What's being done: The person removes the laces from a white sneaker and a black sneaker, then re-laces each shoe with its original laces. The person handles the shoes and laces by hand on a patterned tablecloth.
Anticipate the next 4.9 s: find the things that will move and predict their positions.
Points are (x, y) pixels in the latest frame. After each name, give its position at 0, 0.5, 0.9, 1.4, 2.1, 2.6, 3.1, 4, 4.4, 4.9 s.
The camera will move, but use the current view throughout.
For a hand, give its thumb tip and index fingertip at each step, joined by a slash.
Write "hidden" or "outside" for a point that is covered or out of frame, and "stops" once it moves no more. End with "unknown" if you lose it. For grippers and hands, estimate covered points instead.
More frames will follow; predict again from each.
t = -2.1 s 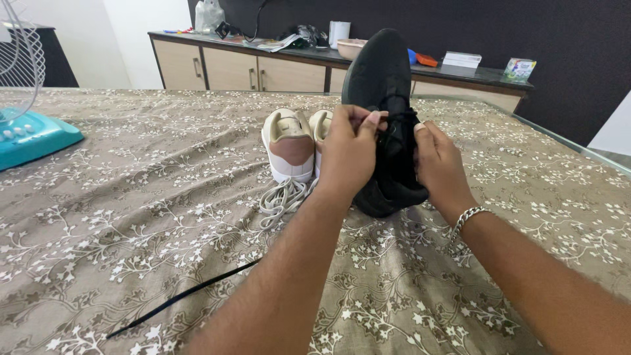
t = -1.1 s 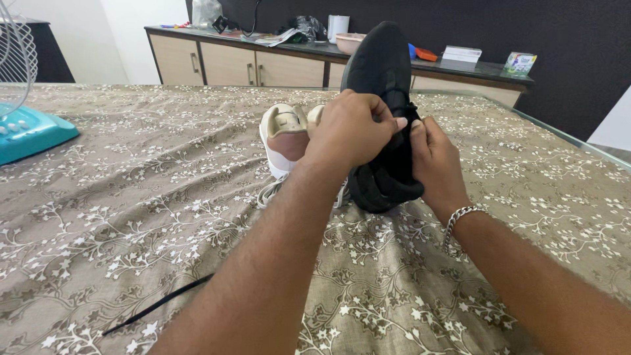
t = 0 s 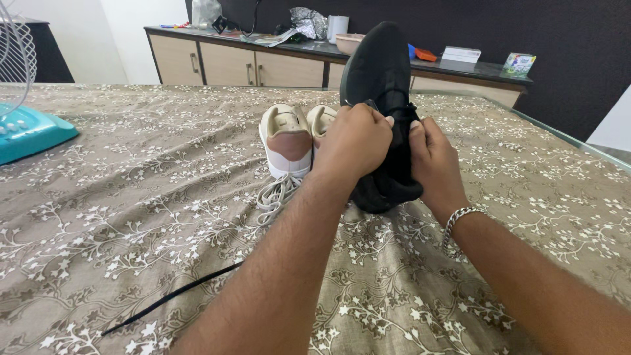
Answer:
left hand: (388, 120)/(378, 125) (399, 113)/(379, 127) (396, 120)/(385, 126) (380, 105)/(377, 122) (381, 110)/(383, 124) (411, 125)/(386, 127) (363, 109)/(367, 122) (367, 107)/(373, 117) (412, 118)/(393, 125) (350, 109)/(357, 118)

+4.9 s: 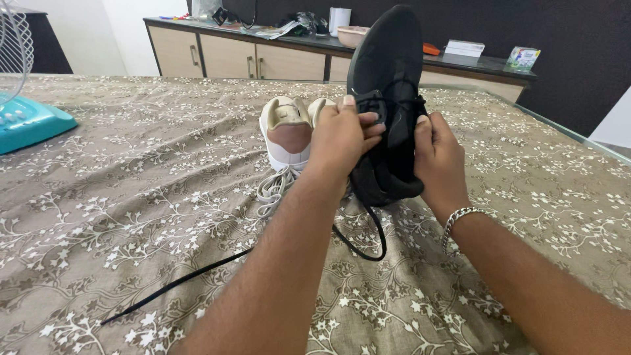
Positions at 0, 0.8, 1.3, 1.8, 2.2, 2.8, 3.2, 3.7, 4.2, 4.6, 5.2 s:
black sneaker: (389, 106) (383, 106) (380, 106) stops
black shoelace: (394, 102) (352, 122) (355, 115) (387, 102) (380, 102) (392, 104) (378, 104) (394, 102) (382, 107) (392, 102) (385, 102)
left hand: (349, 101)/(356, 110) (205, 87)/(175, 72) (377, 132)/(360, 147) (371, 141)/(343, 152) (365, 144)/(334, 129) (363, 145)/(345, 132) stops
right hand: (421, 116)/(419, 140) (414, 115)/(415, 137) (411, 114)/(411, 139) (392, 105)/(400, 104) (379, 107)/(381, 102) (409, 94)/(403, 104) (379, 114)/(382, 107) (426, 99)/(417, 102) (381, 121)/(388, 103) (409, 99)/(405, 100) (386, 117)/(392, 106)

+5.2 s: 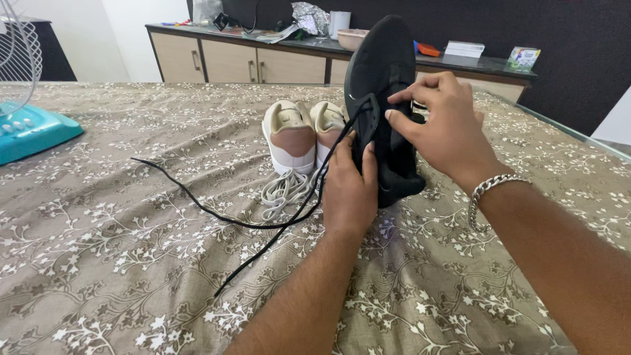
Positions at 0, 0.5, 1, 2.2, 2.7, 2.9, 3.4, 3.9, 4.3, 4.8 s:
right hand: (391, 121)/(396, 111) (403, 107)/(402, 111) (409, 98)/(408, 95) (390, 112)/(394, 108) (431, 94)/(417, 100) (421, 91)/(415, 94) (400, 104)/(403, 101) (394, 110)/(400, 99) (421, 95)/(417, 103) (391, 111)/(396, 104)

